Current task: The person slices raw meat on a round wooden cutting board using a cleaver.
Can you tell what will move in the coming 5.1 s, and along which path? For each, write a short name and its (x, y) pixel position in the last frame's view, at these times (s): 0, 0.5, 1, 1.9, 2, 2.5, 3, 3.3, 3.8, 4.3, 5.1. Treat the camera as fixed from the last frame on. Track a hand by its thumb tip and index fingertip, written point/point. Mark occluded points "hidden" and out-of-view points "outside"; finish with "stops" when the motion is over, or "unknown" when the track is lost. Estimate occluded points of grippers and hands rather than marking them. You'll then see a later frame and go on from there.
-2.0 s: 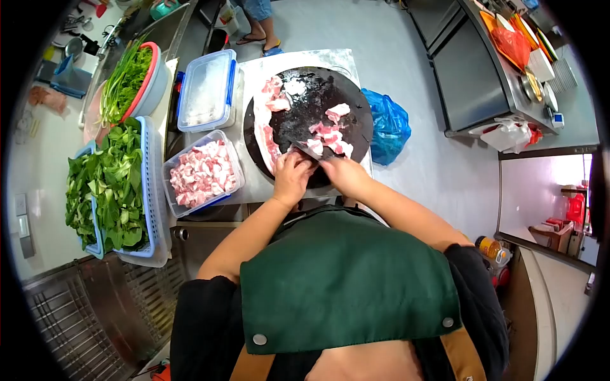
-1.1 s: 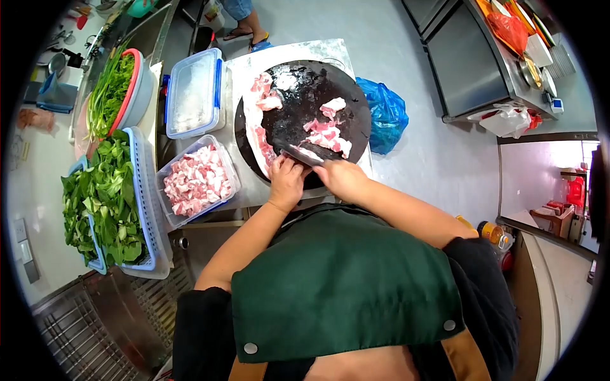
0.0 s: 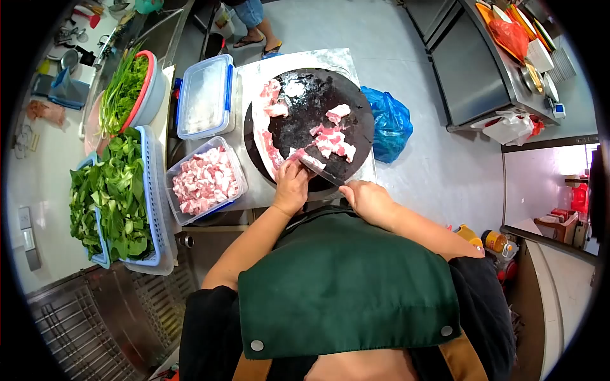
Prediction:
cleaver with black handle: (327, 174) (333, 148) (328, 160) (331, 160) (317, 164) (326, 169) (288, 141) (321, 170) (328, 153) (306, 160) (327, 173)
right hand: (338, 187)/(349, 194) (348, 161)/(352, 170) (344, 170)/(352, 177) (344, 168)/(349, 173) (332, 175)/(340, 178) (342, 176)/(351, 185) (305, 148)/(312, 151) (334, 179)/(342, 183) (340, 159)/(344, 170) (324, 174)/(332, 179) (343, 189)/(356, 194)

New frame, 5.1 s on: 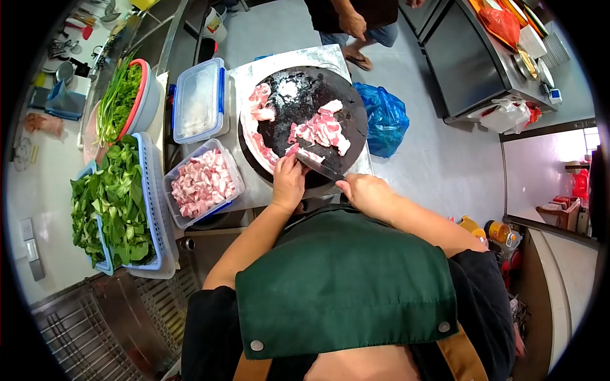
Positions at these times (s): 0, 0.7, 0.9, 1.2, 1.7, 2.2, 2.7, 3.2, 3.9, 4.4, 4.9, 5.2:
cleaver with black handle: (321, 169) (327, 168) (281, 142) (326, 159) (302, 162) (322, 168) (315, 133) (313, 172) (323, 170) (320, 162) (297, 164) (299, 123)
right hand: (338, 184)/(351, 188) (339, 177)/(348, 180) (300, 157)/(309, 158) (340, 166)/(350, 172) (312, 174)/(326, 179) (336, 174)/(346, 181) (329, 140)/(335, 155) (324, 187)/(338, 192) (339, 182)/(346, 186) (332, 170)/(342, 176) (308, 178)/(322, 181) (313, 138)/(319, 144)

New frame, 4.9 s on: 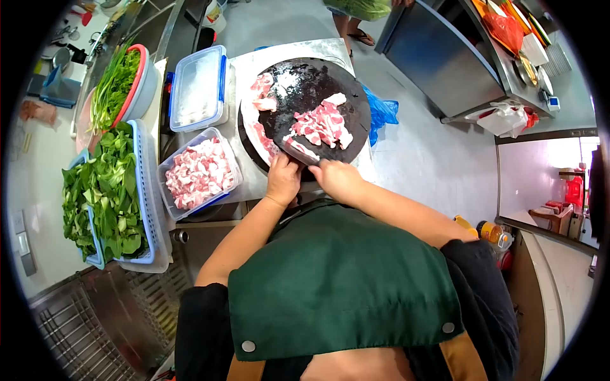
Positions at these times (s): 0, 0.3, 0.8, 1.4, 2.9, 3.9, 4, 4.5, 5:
cleaver with black handle: (299, 156) (303, 114) (284, 131) (307, 160) (317, 162) (294, 156) (274, 144) (300, 153) (335, 125)
right hand: (311, 170)/(324, 174) (317, 130)/(322, 137) (308, 150)/(313, 148) (321, 176)/(335, 180) (332, 175)/(344, 181) (310, 170)/(323, 173) (295, 154)/(307, 158) (311, 163)/(323, 167) (356, 136)/(358, 154)

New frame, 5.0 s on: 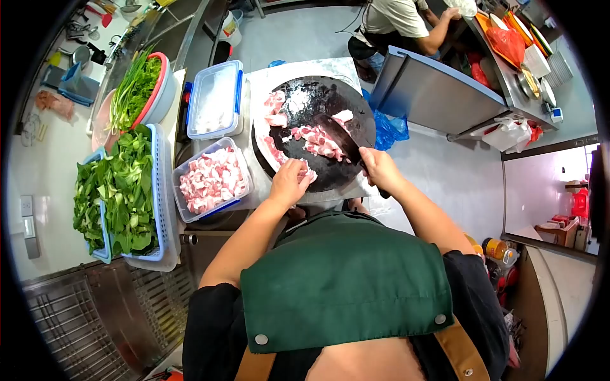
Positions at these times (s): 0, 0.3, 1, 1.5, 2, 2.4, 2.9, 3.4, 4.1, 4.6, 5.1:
cleaver with black handle: (341, 139) (378, 126) (331, 141) (251, 164) (337, 145) (384, 158) (395, 173) (376, 169) (362, 170) (344, 168) (338, 167)
long strip of raw pork belly: (262, 136) (264, 141) (264, 141) (264, 141) (264, 141) (264, 141) (265, 140) (293, 154) (294, 156) (291, 156) (289, 156)
pile of raw pork slices: (321, 141) (331, 138) (315, 127) (209, 178) hidden hidden hidden hidden hidden hidden hidden
left hand: (311, 178)/(303, 171) (334, 169)/(307, 128) (339, 136)/(317, 116) (212, 165)/(199, 164) (215, 174)/(192, 164) (238, 170)/(229, 159) (293, 167)/(297, 157) (281, 148)/(283, 143) (281, 140)/(281, 139) (276, 151)/(283, 148) (278, 152)/(276, 146)
right hand: (361, 150)/(362, 167) (394, 130)/(387, 148) (333, 148)/(331, 157) (261, 166)/(268, 175) (349, 163)/(350, 173) (391, 184)/(390, 191) (394, 205)/(397, 203) (379, 202)/(379, 198) (368, 209)/(372, 193) (354, 206)/(358, 190) (348, 204)/(352, 188)

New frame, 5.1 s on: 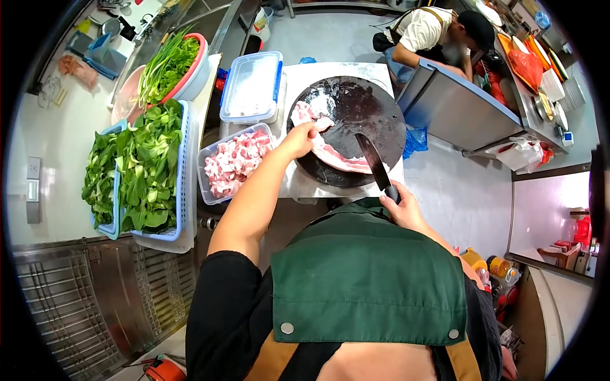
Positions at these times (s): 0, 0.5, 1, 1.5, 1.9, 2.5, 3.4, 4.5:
cleaver with black handle: (374, 163) (380, 158) (401, 159) (390, 178) (385, 171) (379, 155) (355, 139) (347, 138)
left hand: (312, 144)/(311, 138) (291, 156)/(295, 158) (324, 184)/(330, 173) (369, 171)/(373, 168) (366, 164)/(369, 160) (364, 165)/(369, 161) (361, 167)/(366, 162) (358, 166)/(368, 161)
right hand: (381, 199)/(385, 184) (384, 194)/(387, 179) (417, 182)/(413, 178) (404, 201)/(408, 196) (396, 190)/(402, 189) (390, 168)/(394, 171) (375, 161)/(382, 161) (370, 147)/(376, 149)

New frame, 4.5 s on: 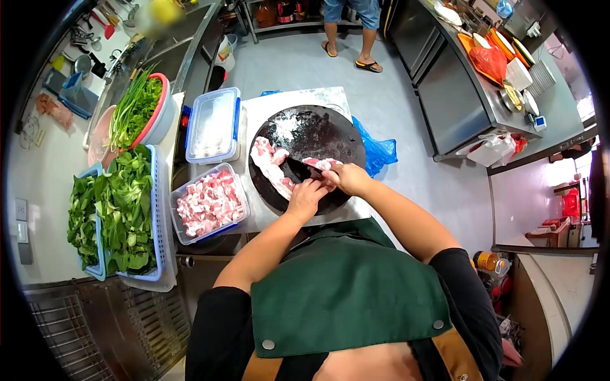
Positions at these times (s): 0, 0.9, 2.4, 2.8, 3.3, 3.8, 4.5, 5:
cleaver with black handle: (305, 170) (305, 165) (359, 185) (368, 189) (362, 188) (356, 189) (334, 193) (296, 164)
left hand: (319, 195)/(329, 189) (320, 193)/(324, 186) (262, 242)/(261, 228) (242, 231)/(247, 233) (249, 229)/(251, 223) (254, 263)/(250, 245) (319, 197)/(321, 190) (316, 197)/(324, 188)
right hand: (328, 176)/(335, 176) (329, 174)/(337, 178) (377, 207)/(371, 206) (384, 210)/(378, 209) (381, 210)/(375, 210) (377, 212)/(372, 211) (349, 211)/(361, 206) (319, 170)/(327, 175)

